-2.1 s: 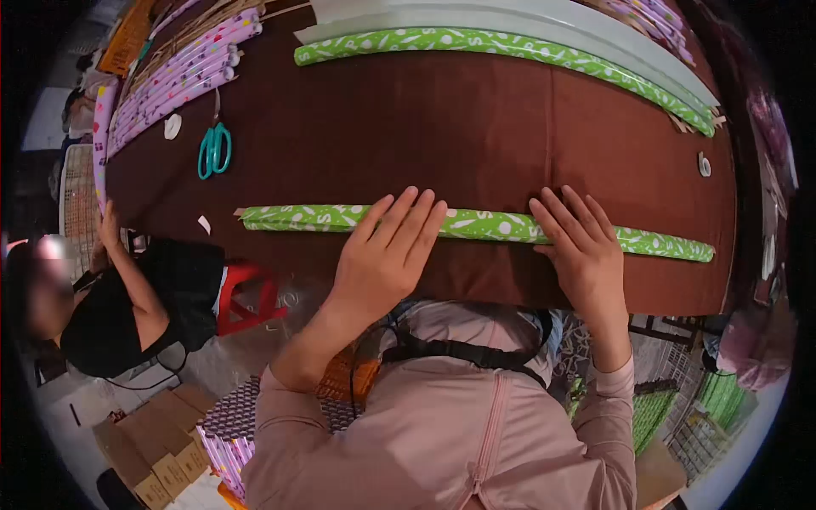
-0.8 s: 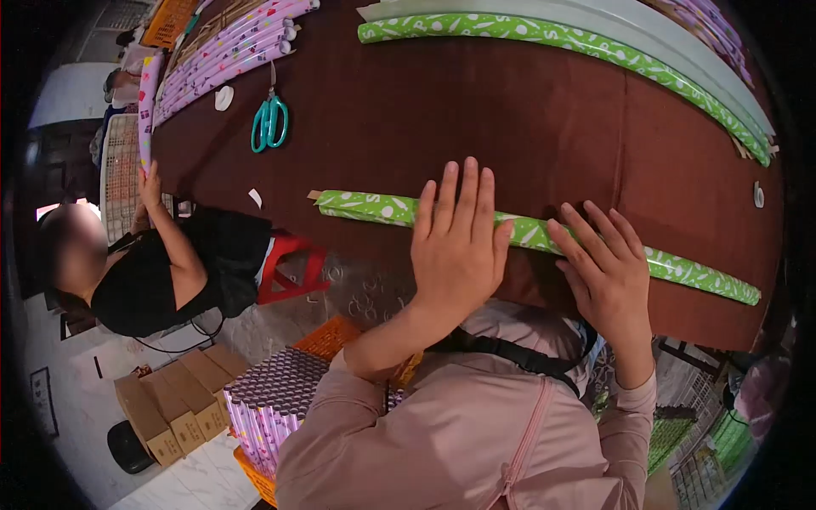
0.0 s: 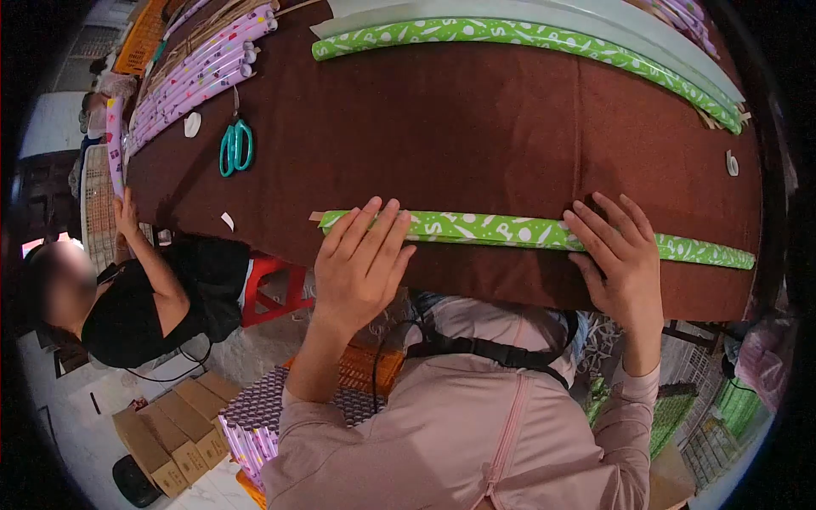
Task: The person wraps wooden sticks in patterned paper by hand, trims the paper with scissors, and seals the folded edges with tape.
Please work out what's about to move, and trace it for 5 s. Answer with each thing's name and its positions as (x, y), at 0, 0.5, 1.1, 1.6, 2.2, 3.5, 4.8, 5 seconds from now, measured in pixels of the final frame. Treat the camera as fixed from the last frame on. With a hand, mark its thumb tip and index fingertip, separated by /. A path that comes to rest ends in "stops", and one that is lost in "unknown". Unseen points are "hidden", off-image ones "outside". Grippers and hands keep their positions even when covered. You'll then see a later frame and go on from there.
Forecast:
green patterned paper roll: (542, 235) (547, 242) (529, 242) (532, 244) (520, 242) (539, 234) (554, 233) (545, 232)
left hand: (401, 246)/(401, 213) (381, 246)/(376, 221) (340, 259)/(310, 236) (357, 242)/(295, 220) (462, 244)/(450, 201) (329, 213)/(289, 180) (430, 216)/(397, 162) (437, 220)/(395, 163)
right hand: (579, 253)/(566, 215) (494, 261)/(466, 221) (493, 261)/(464, 223) (493, 262)/(465, 227) (490, 255)/(461, 221) (588, 258)/(583, 196) (508, 248)/(457, 229) (516, 247)/(456, 243)

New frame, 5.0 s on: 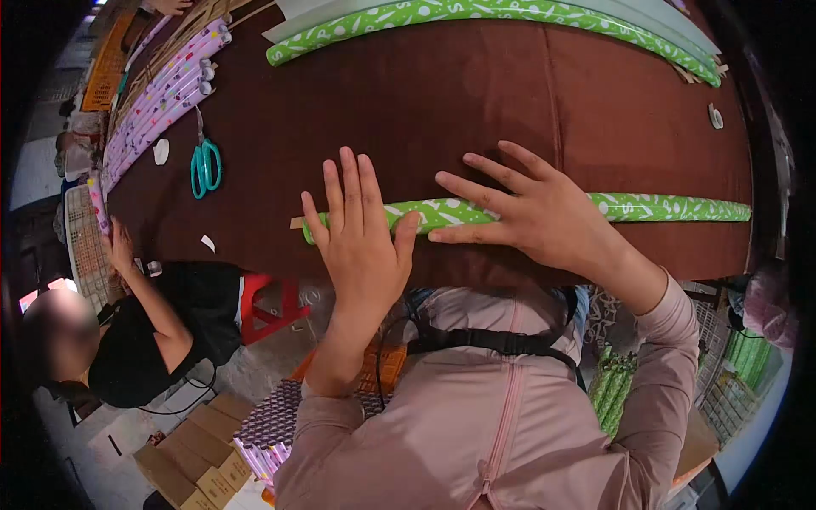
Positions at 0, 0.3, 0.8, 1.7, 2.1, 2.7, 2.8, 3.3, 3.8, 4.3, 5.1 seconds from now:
green patterned paper roll: (525, 208) (530, 208) (533, 207) (534, 205) (548, 205) (577, 209) (582, 209) (597, 209) (640, 209) (649, 221) (562, 192)
right hand: (497, 227)/(432, 232) (507, 248)/(452, 226) (513, 259)/(467, 220) (516, 266)/(473, 192) (528, 288)/(512, 148) (469, 297)/(499, 200) (501, 290)/(539, 198) (691, 231)/(726, 209) (653, 263)/(687, 194) (736, 230)/(757, 207) (705, 231)/(723, 208)

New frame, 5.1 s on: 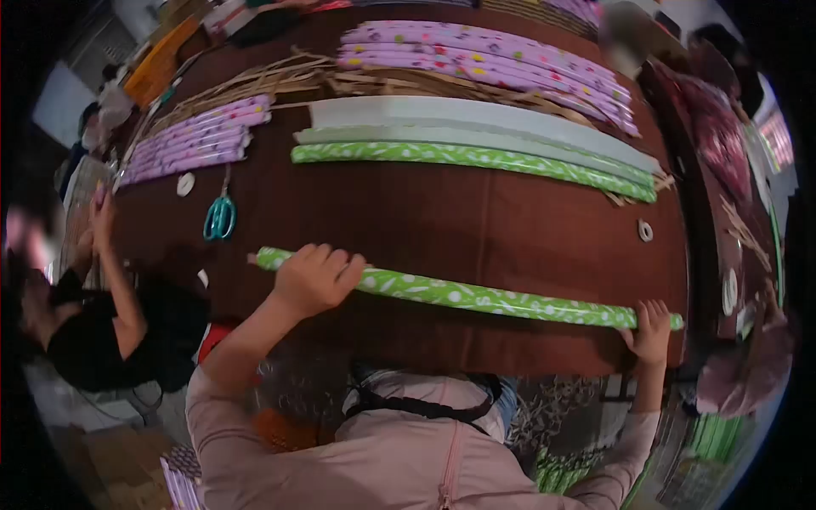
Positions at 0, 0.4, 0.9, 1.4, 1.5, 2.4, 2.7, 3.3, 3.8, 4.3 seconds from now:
green patterned paper roll: (478, 298) (484, 275) (469, 265) (481, 220) (481, 220) (471, 208) (470, 188) (466, 181) stops
green patterned paper roll with white flap: (482, 158) (482, 158) (482, 158) (482, 158) (482, 158) (511, 156) (504, 154) (486, 297) (476, 311) (450, 318)
left hand: (349, 267)/(353, 259) (351, 238)/(353, 232) (329, 226)/(334, 208) (352, 218)/(357, 182) (355, 220)/(357, 183) (400, 205)/(413, 179) (401, 197)/(407, 167) (398, 299)/(425, 276) (380, 307)/(411, 284) (398, 326)/(417, 296)
right hand: (616, 325)/(638, 303) (612, 343)/(635, 327) (606, 335)/(613, 330) (612, 253)/(623, 234) (606, 248)/(616, 229) (575, 174)/(580, 151) (618, 218)/(634, 194) (542, 314)/(545, 302) (537, 338)/(554, 316) (550, 348)/(568, 326)

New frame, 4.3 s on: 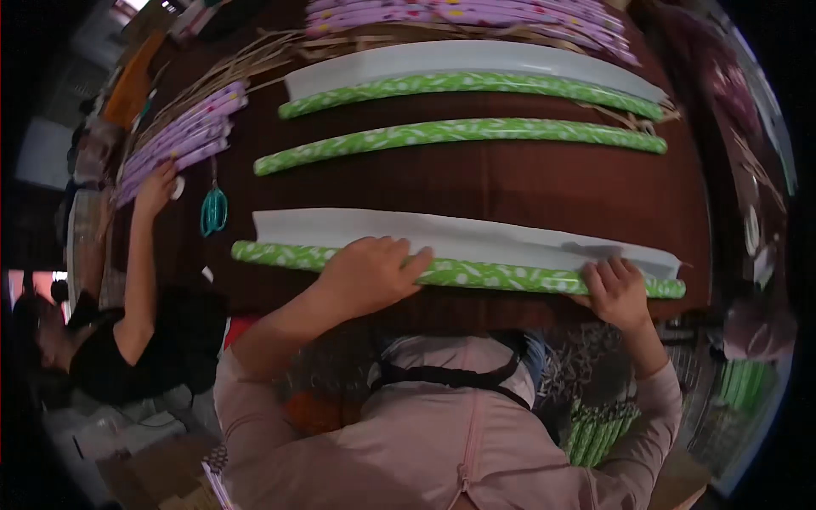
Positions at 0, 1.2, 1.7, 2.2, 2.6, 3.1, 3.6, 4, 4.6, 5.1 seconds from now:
green patterned paper roll with white flap: (465, 273) (512, 285) (474, 286) (478, 290) (497, 287) (525, 282) (539, 277) (535, 274) (540, 283) (552, 280)
left hand: (407, 288)/(421, 253) (410, 297)/(420, 269) (448, 301)/(443, 269) (452, 304)/(454, 269) (411, 301)/(422, 259) (404, 292)/(409, 260) (414, 289)/(416, 257) (387, 284)/(398, 252) (384, 283)/(404, 255) (384, 285)/(395, 249)
right hand: (573, 295)/(591, 269) (586, 299)/(605, 271) (594, 296)/(607, 265) (601, 294)/(612, 266) (600, 291)/(609, 261) (612, 285)/(621, 254) (620, 279)/(627, 252) (631, 273)/(637, 248) (677, 280)/(674, 253) (676, 275)/(676, 255)

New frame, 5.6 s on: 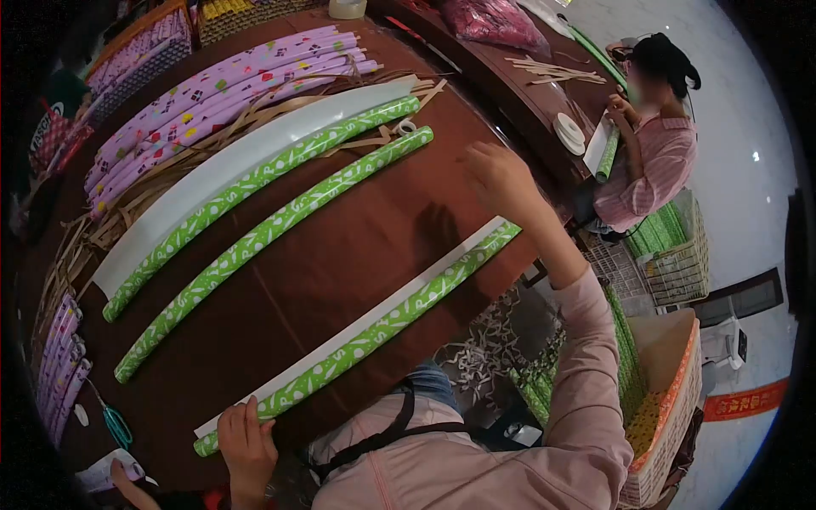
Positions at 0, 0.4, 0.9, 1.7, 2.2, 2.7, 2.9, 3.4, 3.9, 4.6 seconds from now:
green patterned paper roll with white flap: (376, 334) (371, 339) (314, 384) (293, 396) (253, 411) (249, 410) (252, 407) (253, 407) (248, 408) (256, 407)
small white tape roll: (405, 126) (366, 187) (288, 336) (212, 405) (228, 430) (225, 431) (227, 422) (238, 408) (243, 410) (248, 407)
left hand: (268, 422)/(251, 399) (272, 421)/(253, 400) (271, 420)/(249, 403) (277, 425)/(258, 411) (231, 443)/(209, 430) (228, 450)/(213, 446) (223, 447)/(208, 443) (200, 438)/(171, 433) (202, 440)/(176, 432) (199, 434)/(181, 430)
right hand: (469, 179)/(462, 162) (401, 121)/(412, 114) (295, 341)/(290, 339) (220, 413)/(214, 404) (242, 434)/(229, 429) (236, 442)/(227, 430) (237, 435)/(227, 425) (240, 420)/(225, 417) stops

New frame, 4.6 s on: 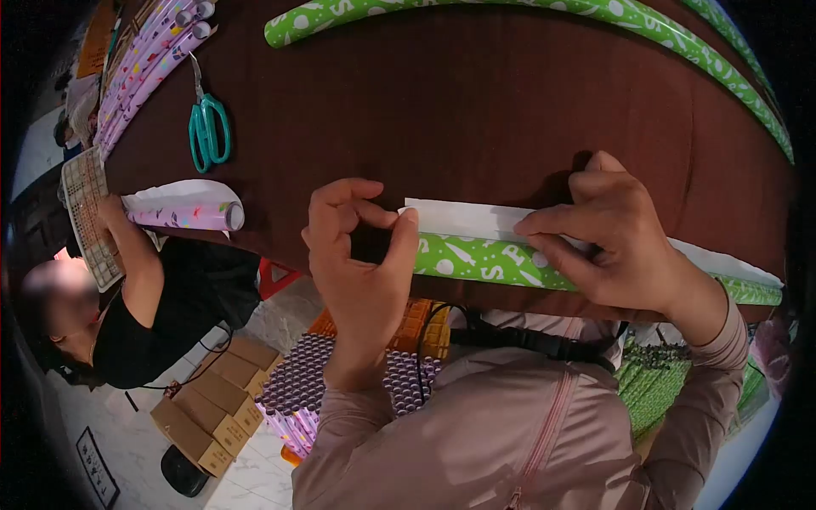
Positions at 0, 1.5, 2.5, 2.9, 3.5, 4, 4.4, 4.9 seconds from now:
green patterned paper roll with white flap: (612, 272) (618, 275) (621, 277) (633, 278) (637, 278) (652, 279) (669, 281) (673, 283)
small white tape roll: (574, 244) (577, 243) (569, 243) (618, 246) (680, 251) (740, 278) (733, 271) (732, 272)
left hand: (404, 213)/(375, 191) (415, 216)/(393, 194) (372, 201)/(352, 181) (523, 276)/(528, 236) (533, 273)/(521, 221) (512, 266)/(500, 218) (501, 265)/(497, 218) (495, 262)/(491, 217)
right hand: (544, 243)/(527, 229) (545, 235)/(535, 224) (543, 239)/(538, 230) (543, 239)/(540, 230) (667, 274)/(690, 249) (715, 270)/(732, 259) (710, 265)/(724, 273) (711, 262)/(727, 254)

